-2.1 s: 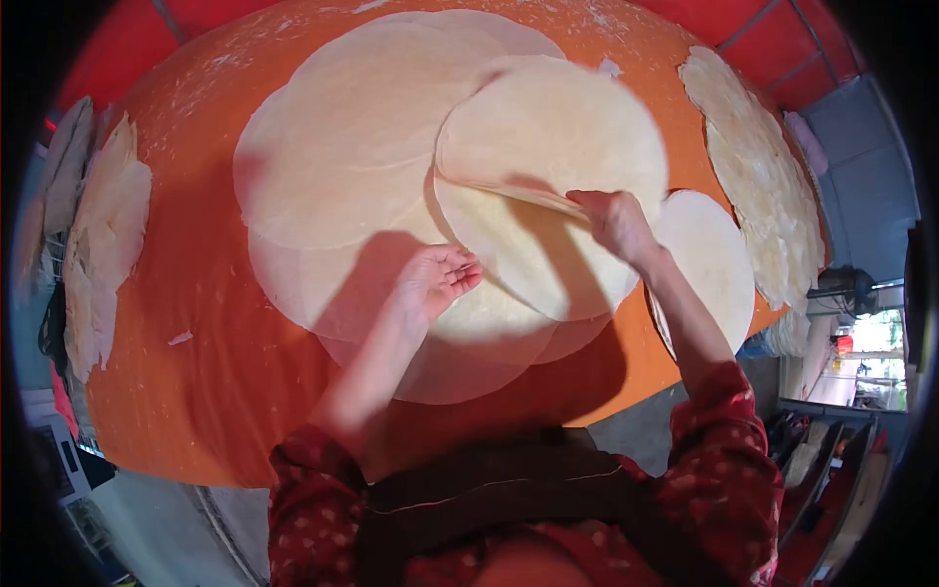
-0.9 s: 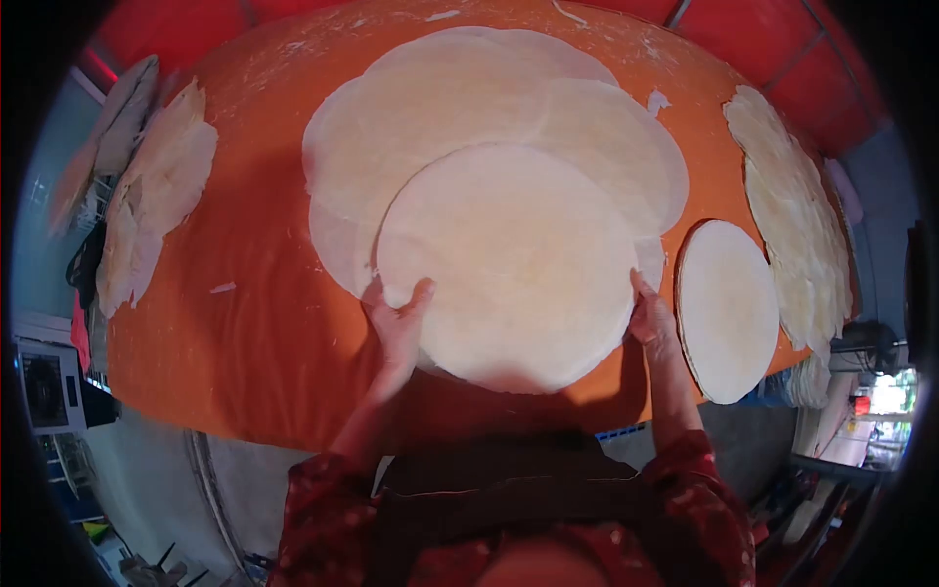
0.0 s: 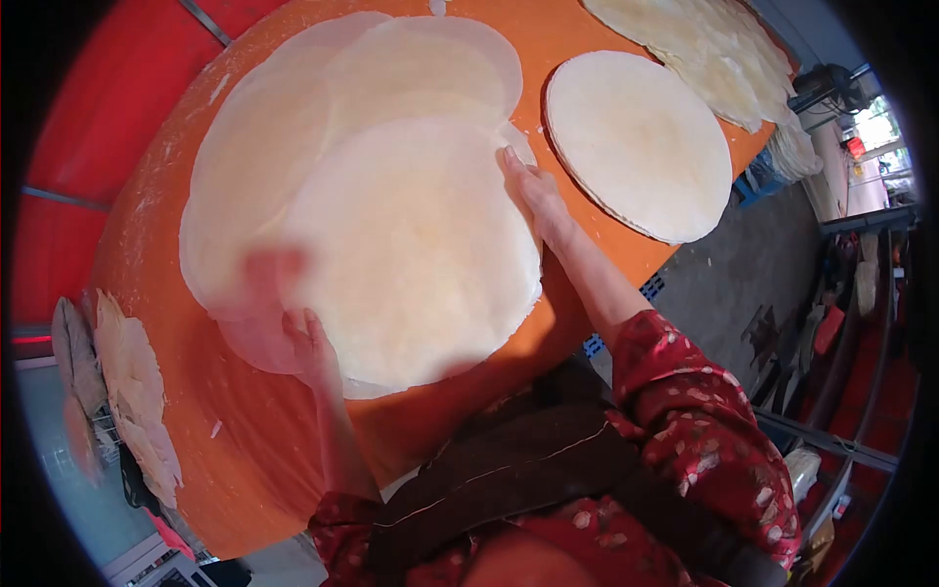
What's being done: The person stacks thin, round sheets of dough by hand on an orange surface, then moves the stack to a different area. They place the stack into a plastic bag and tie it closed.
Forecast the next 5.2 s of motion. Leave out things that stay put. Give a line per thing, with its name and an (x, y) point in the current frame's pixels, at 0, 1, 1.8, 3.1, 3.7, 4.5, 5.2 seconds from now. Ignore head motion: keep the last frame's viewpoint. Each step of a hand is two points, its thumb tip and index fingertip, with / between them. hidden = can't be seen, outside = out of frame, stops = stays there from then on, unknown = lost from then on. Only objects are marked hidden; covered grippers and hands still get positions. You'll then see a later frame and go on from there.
stack of round dough sheets: (414, 257) (422, 257) (445, 246) (653, 140) (632, 135) stops
stack of round dough sheets: hidden hidden hidden hidden (264, 153) (222, 151) (234, 230)
left hand: (306, 315)/(290, 310) (328, 324)/(321, 314) (318, 308)/(311, 290) (572, 156)/(535, 129) (374, 203)/(363, 198) (218, 202)/(224, 202) (218, 304)/(222, 308)
right hand: (517, 153)/(500, 169) (548, 221)/(541, 213) (554, 243)/(546, 208) (728, 158)/(737, 148) (713, 139)/(709, 128) (457, 179)/(449, 162) (415, 148)/(396, 136)

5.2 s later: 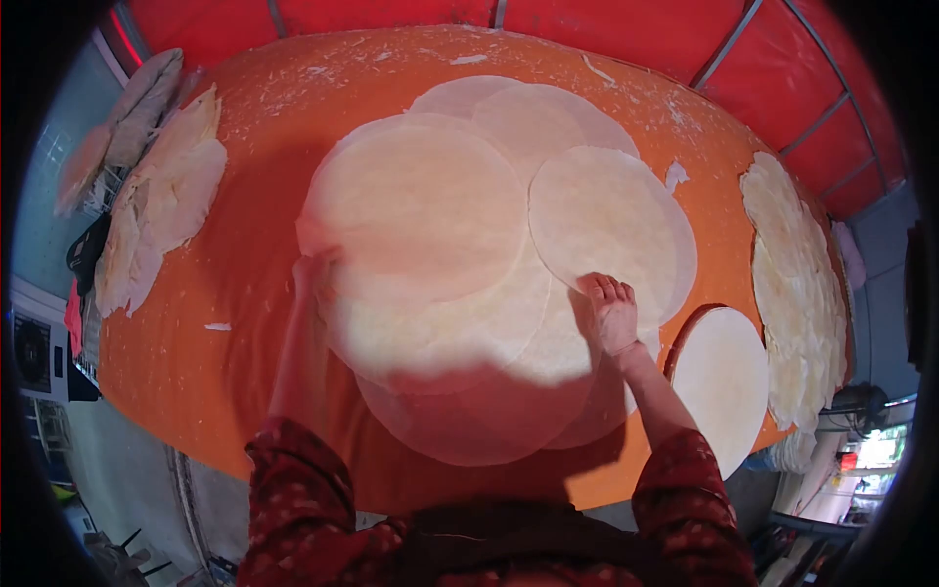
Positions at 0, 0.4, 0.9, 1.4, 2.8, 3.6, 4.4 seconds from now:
stack of round dough sheets: (418, 213) (399, 347) (360, 359) (369, 365) (576, 74) (553, 145) (420, 225)
left hand: (337, 248)/(334, 252) (374, 434)/(370, 415) (364, 441)/(350, 405) (359, 417)/(351, 397) (473, 245)/(474, 223) (417, 204)/(416, 187) (297, 314)/(348, 303)
right hand: (601, 300)/(597, 279) (631, 182)/(625, 180) (440, 410)/(428, 402) (429, 419)/(428, 418) (595, 109)/(577, 87) (534, 204)/(530, 174) (463, 290)/(435, 268)

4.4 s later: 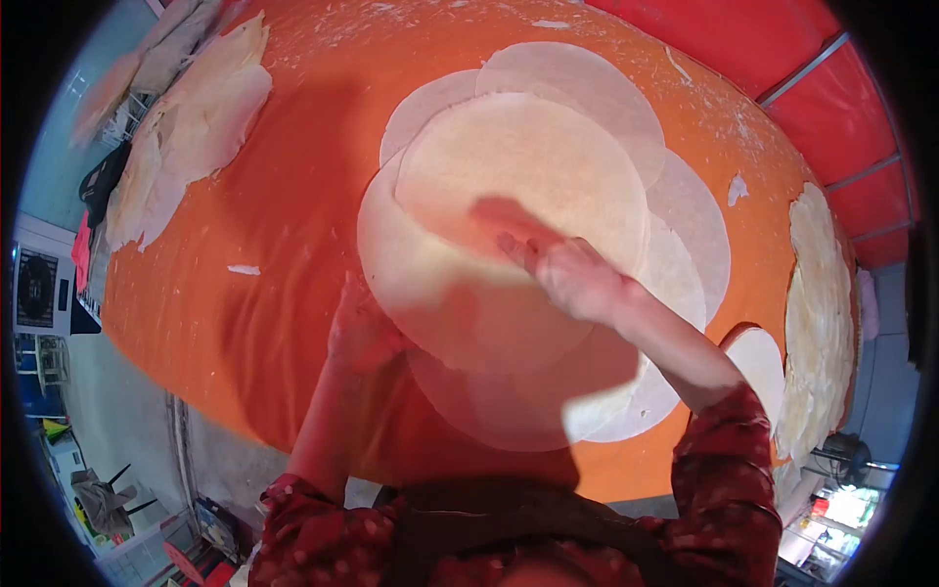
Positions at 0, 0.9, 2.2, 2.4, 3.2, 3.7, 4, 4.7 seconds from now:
stack of round dough sheets: (521, 191) (610, 161) (624, 344) (627, 347) (638, 377) (578, 364) (574, 364) (588, 378)
left hand: (351, 269)/(413, 263) (399, 322)/(414, 314) (520, 396)/(548, 361) (531, 402)/(566, 353) (426, 356)/(449, 330) (483, 338)/(462, 326) (480, 356)/(473, 328) (490, 337)/(486, 318)
right hand: (551, 270)/(522, 240) (683, 307)/(658, 261) (568, 414)/(582, 391) (574, 415)/(589, 389) (780, 441)/(783, 411) (672, 390)/(669, 389) (661, 416)/(664, 413) (662, 436)/(664, 424)

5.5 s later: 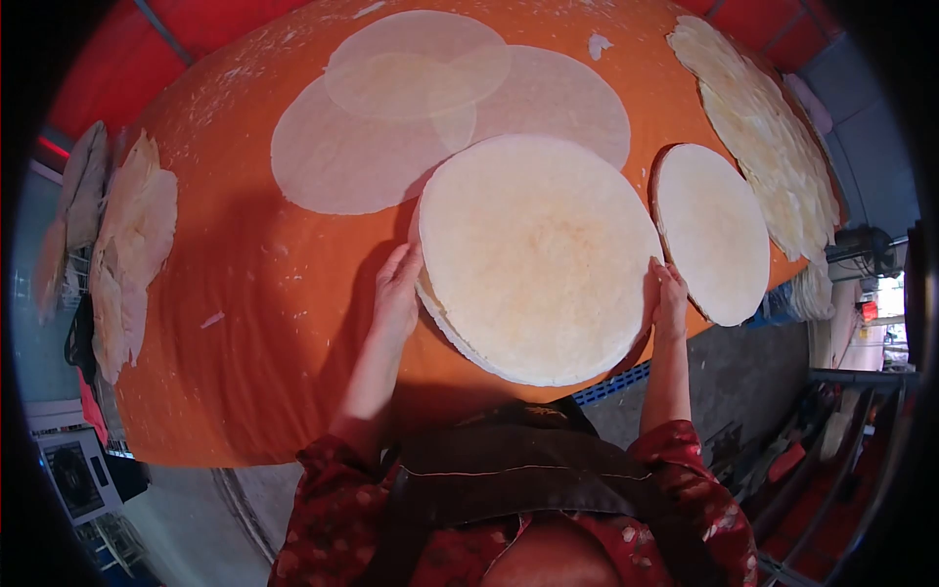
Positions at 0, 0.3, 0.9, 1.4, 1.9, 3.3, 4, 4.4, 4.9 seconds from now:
stack of round dough sheets: (538, 260) (536, 262) (554, 266) (549, 267) (575, 283) (579, 279) (573, 274) (557, 271) (556, 270)
left hand: (420, 250)/(417, 237) (434, 266)/(433, 257) (432, 246)/(431, 226) (419, 241)/(419, 230) (422, 250)/(433, 238) (435, 243)/(437, 224) (435, 245)/(432, 222) (426, 242)/(424, 230) (427, 250)/(426, 236)
right hand: (657, 261)/(653, 260) (663, 260)/(654, 258) (674, 246)/(657, 249) (645, 260)/(644, 259) (688, 269)/(664, 257) (657, 342)/(662, 328) (661, 332)/(665, 328) (657, 327)/(655, 333) (655, 330)/(653, 332)

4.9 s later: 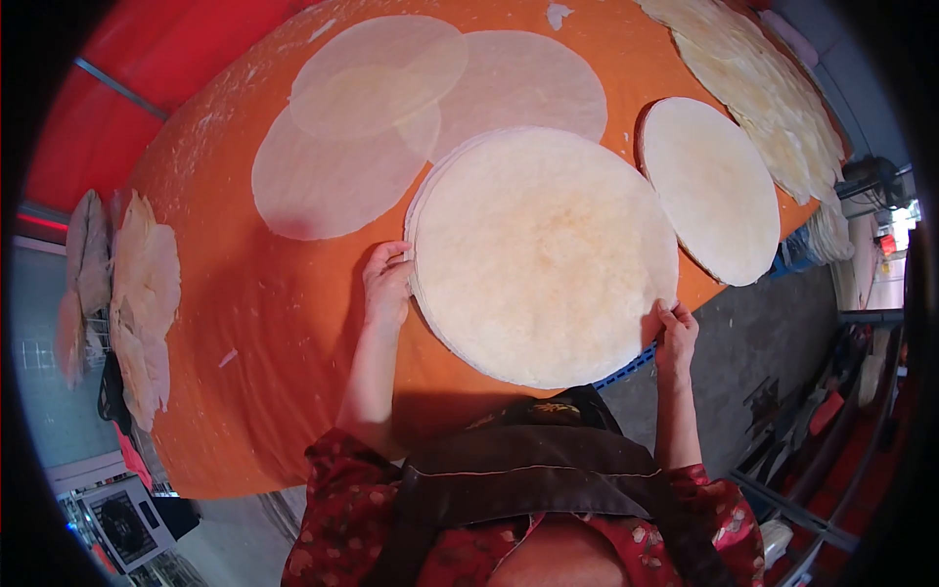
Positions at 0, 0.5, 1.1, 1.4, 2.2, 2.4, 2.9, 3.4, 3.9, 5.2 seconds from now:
stack of round dough sheets: (544, 257) (543, 257) (540, 256) (538, 257) (538, 256) (539, 249) (533, 251) (521, 245) (502, 254) (725, 191)
left hand: (411, 260)/(408, 246) (423, 256)/(426, 254) (428, 256)/(408, 245) (424, 255)/(411, 245) (422, 230)/(412, 233) (420, 217)/(406, 221) (426, 246)/(425, 232) (392, 249)/(401, 241) (390, 284)/(387, 270) (678, 200)/(652, 182)
right hand: (662, 302)/(660, 305) (662, 302)/(660, 304) (660, 303)/(659, 308) (660, 301)/(659, 304) (654, 281)/(662, 285) (649, 273)/(658, 286) (639, 285)/(640, 282) (627, 284)/(624, 275) (622, 251)/(612, 243) (786, 208)/(787, 201)

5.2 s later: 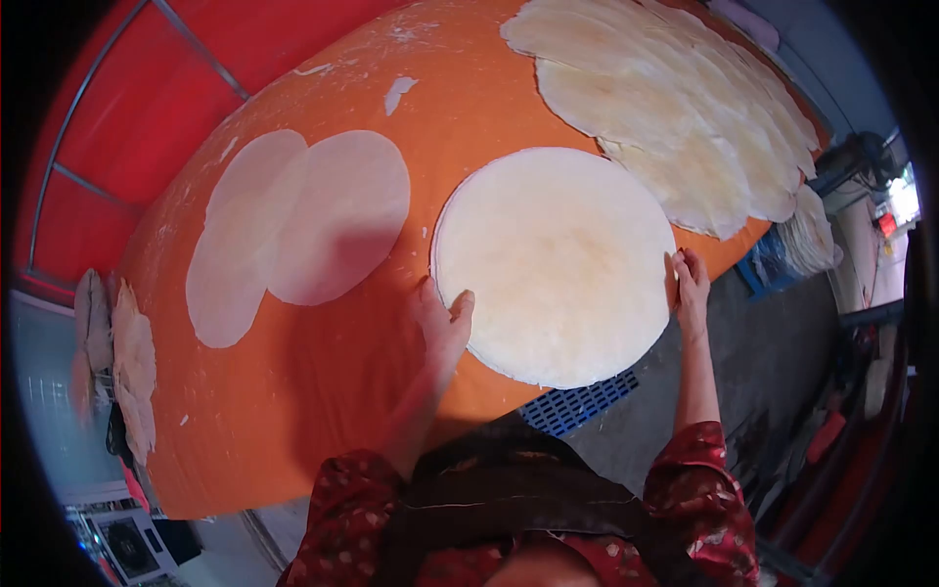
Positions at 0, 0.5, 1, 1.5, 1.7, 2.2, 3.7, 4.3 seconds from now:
stack of round dough sheets: (555, 266) (547, 263) (510, 245) stops
thin round dough sheet: (335, 217) (335, 217) (335, 217) (294, 341) (265, 392) (231, 399) (249, 422) hidden
thin round dough sheet: (232, 274) (232, 274) (232, 274) (232, 274) (232, 274) (232, 274) (212, 343) (261, 400)
left hand: (466, 298)/(438, 282) (455, 298)/(432, 278) (312, 292)/(315, 289) (251, 403)/(255, 406) (225, 446)/(229, 449) (202, 377)/(200, 374) (202, 452)/(210, 449) (224, 468)/(225, 458)
right hand: (672, 260)/(680, 248) (660, 261)/(665, 242) (469, 229)/(466, 190) (285, 275)/(278, 257) (256, 274)/(249, 259) (228, 235)/(230, 236) (207, 390)/(193, 383) (278, 466)/(260, 455)

